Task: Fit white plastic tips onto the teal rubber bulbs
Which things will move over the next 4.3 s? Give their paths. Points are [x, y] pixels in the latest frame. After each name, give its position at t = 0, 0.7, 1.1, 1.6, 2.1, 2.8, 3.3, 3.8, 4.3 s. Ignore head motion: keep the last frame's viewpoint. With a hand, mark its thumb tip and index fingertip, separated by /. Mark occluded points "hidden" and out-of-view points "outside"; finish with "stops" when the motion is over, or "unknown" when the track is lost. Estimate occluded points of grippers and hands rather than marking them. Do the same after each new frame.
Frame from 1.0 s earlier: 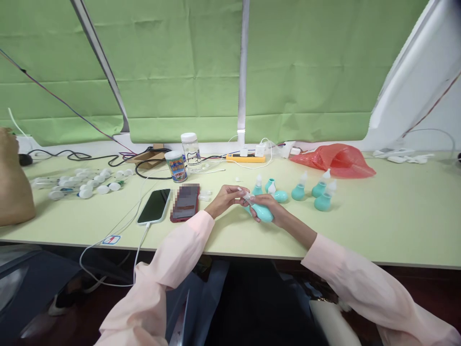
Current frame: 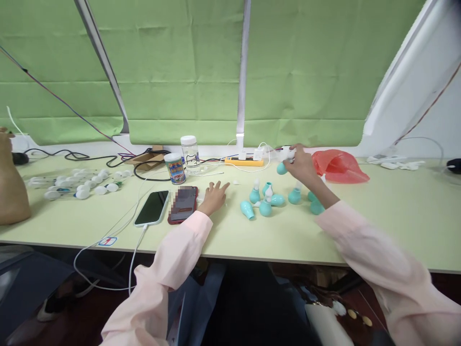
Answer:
teal rubber bulb: [282, 168] [280, 185] stops
clear plastic nozzle: hidden hidden [209, 196] [215, 188] [227, 203] [230, 201] [232, 200] [236, 196] [237, 197]
left hand: [224, 194]/[229, 184] [203, 201]/[212, 193] [206, 201]/[212, 197] [218, 192]/[222, 186] [226, 209]/[229, 200] [228, 208]/[228, 196] [231, 207]/[228, 195] [223, 186]/[224, 183] [219, 195]/[223, 186]
right hand: [286, 161]/[289, 150] [276, 172]/[279, 163] [243, 187]/[234, 184] [232, 205]/[233, 209] [236, 204]/[232, 203] [235, 206]/[231, 198] [237, 206]/[233, 197] [240, 203]/[237, 194] [240, 203]/[239, 193]

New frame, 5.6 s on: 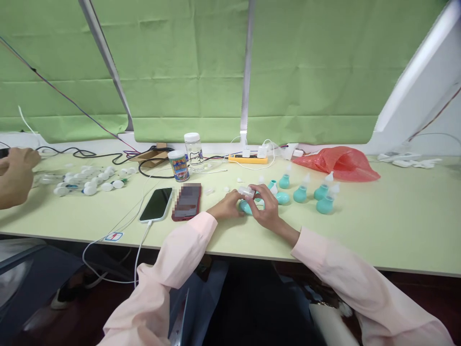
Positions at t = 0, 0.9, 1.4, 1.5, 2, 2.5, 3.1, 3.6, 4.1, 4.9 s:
teal rubber bulb: [246, 207] [226, 189] [227, 189] [229, 189] [231, 188] [230, 191] [229, 193] [225, 191] [226, 190] [250, 195]
clear plastic nozzle: [246, 192] [243, 194] [243, 193] [246, 192] [247, 192] [247, 195] [243, 200] [244, 199] [246, 196] [272, 188]
left hand: [243, 212]/[250, 201] [234, 184]/[234, 189] [237, 196]/[238, 189] [238, 198]/[239, 189] [241, 197]/[242, 188] [241, 200]/[241, 191] [237, 198]/[241, 195] [239, 200]/[240, 193] [241, 199]/[242, 191] [242, 186]/[245, 175]
right hand: [249, 198]/[248, 188] [246, 201]/[243, 190] [245, 199]/[242, 189] [247, 196]/[244, 188] [252, 191]/[247, 187] [247, 201]/[245, 193] [245, 208]/[240, 203] [244, 205]/[246, 203] [244, 198]/[248, 195] [263, 191]/[263, 188]

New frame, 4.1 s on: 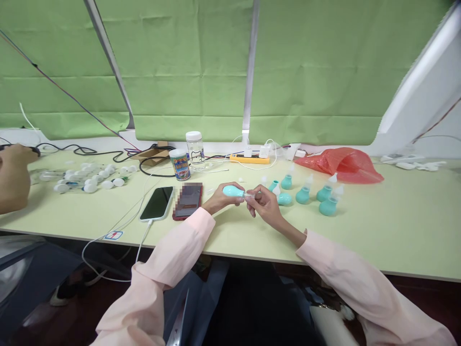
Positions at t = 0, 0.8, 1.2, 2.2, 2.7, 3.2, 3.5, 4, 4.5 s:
teal rubber bulb: [231, 191] [259, 196] [256, 201] [252, 208] [253, 208] [254, 206] [251, 200] [219, 183] [218, 185]
clear plastic nozzle: [249, 196] [276, 189] [262, 188] [246, 193] [247, 193] [248, 191] [245, 185] [219, 174] [216, 176]
white plastic tip: [241, 180] hidden hidden [242, 185] [245, 187] [246, 185] [242, 177] [219, 168] [215, 172]
left hand: [244, 200]/[244, 192] [244, 186]/[247, 175] [244, 184]/[246, 183] [241, 182]/[242, 181] [243, 184]/[244, 183] [243, 183]/[245, 184] [242, 180]/[242, 174] [221, 172]/[219, 167] [214, 172]/[211, 163]
right hand: [247, 199]/[251, 196] [267, 192]/[266, 188] [255, 195]/[257, 190] [244, 198]/[247, 205] [245, 196]/[247, 203] [245, 194]/[247, 201] [245, 193]/[245, 193] [238, 205]/[238, 195] [233, 205]/[229, 193]

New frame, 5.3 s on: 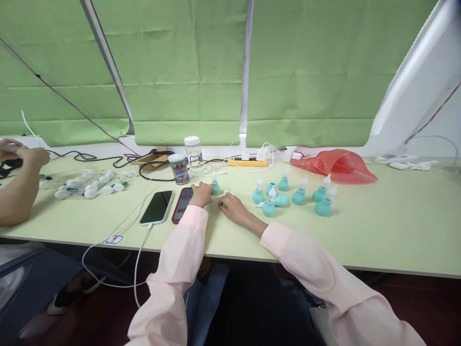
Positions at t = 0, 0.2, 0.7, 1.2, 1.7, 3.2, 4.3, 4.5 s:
teal rubber bulb: [271, 188] [271, 188] [271, 188] [271, 188] [271, 188] [269, 191] [270, 155] [243, 190]
clear plastic nozzle: hidden [218, 193] [233, 199] [233, 203] [232, 201] [231, 199] [233, 188] [229, 186]
left hand: [208, 199]/[213, 195] [220, 198]/[222, 196] [235, 194]/[236, 200] [235, 190]/[235, 203] [237, 196]/[233, 203] [239, 192]/[231, 197] [236, 187]/[239, 185] [233, 185]/[235, 184]
right hand: [222, 205]/[219, 208] [227, 207]/[223, 207] [240, 199]/[236, 199] [238, 201]/[234, 202] [239, 203]/[234, 200] [261, 194]/[257, 190] [273, 162]/[284, 145] [246, 192]/[249, 181]

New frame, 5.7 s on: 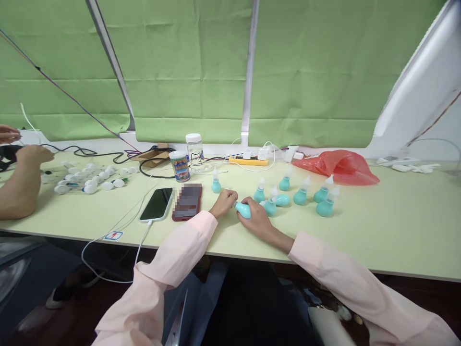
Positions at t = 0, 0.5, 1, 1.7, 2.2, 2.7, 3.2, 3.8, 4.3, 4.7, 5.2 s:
teal rubber bulb: [243, 210] [246, 210] [244, 205] [249, 202] [248, 204] [250, 204] [248, 205] [244, 205] [245, 206] [241, 198] [241, 185]
clear plastic nozzle: [235, 198] [234, 197] [234, 197] [241, 193] [239, 196] [241, 196] [241, 197] [236, 199] [236, 198] [239, 185] [242, 174]
white plastic tip: hidden [227, 190] hidden hidden [232, 193] [236, 189] [237, 192] [233, 196] [232, 192] [236, 175] [242, 169]
left hand: [237, 195]/[232, 201] [237, 195]/[232, 204] [230, 186]/[234, 196] [231, 196]/[233, 196] [232, 196]/[231, 193] [236, 182]/[238, 189] [239, 185]/[237, 198] [230, 189]/[227, 200] [232, 185]/[229, 200] [243, 176]/[236, 184] [246, 175]/[239, 173]
right hand: [241, 212]/[241, 205] [243, 215]/[240, 209] [236, 211]/[240, 207] [241, 204]/[244, 205] [240, 206]/[240, 206] [243, 204]/[245, 207] [242, 204]/[242, 205] [239, 206]/[241, 207] [236, 204]/[241, 209] [236, 208]/[239, 192] [237, 214]/[235, 217]

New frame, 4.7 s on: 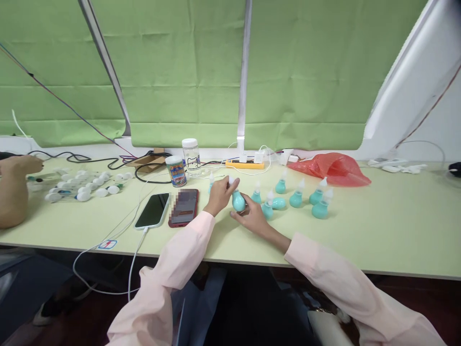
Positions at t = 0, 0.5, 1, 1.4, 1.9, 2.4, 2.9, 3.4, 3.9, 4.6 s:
teal rubber bulb: [238, 202] [239, 189] stops
teal rubber bulb: [267, 211] [267, 211] [266, 212] [250, 211] [233, 196] [231, 196] [230, 196] [231, 197] [226, 189] [231, 199]
teal rubber bulb: [279, 204] [279, 204] [275, 204] [272, 205] [269, 205] [270, 203] [260, 186] stops
teal rubber bulb: [256, 198] [256, 198] [256, 198] [256, 198] [256, 198] [256, 198] [256, 198] [242, 198] [251, 197] [273, 191]
clear plastic nozzle: [236, 189] [239, 178] stops
left hand: [240, 180]/[233, 188] [243, 178]/[237, 177] [240, 185]/[237, 189] [256, 214]/[255, 206] [237, 197]/[234, 193] [233, 194]/[230, 190] [233, 194]/[230, 190] [233, 194]/[229, 190] [231, 189]/[228, 187] [232, 194]/[232, 188]
right hand: [234, 212]/[237, 196] [235, 218]/[233, 221] [265, 193]/[267, 185] [258, 196]/[262, 199] [269, 209]/[262, 203] [268, 204]/[264, 200] [262, 184]/[263, 181] [243, 194]/[246, 190] [252, 200]/[254, 195] [271, 191]/[277, 183]

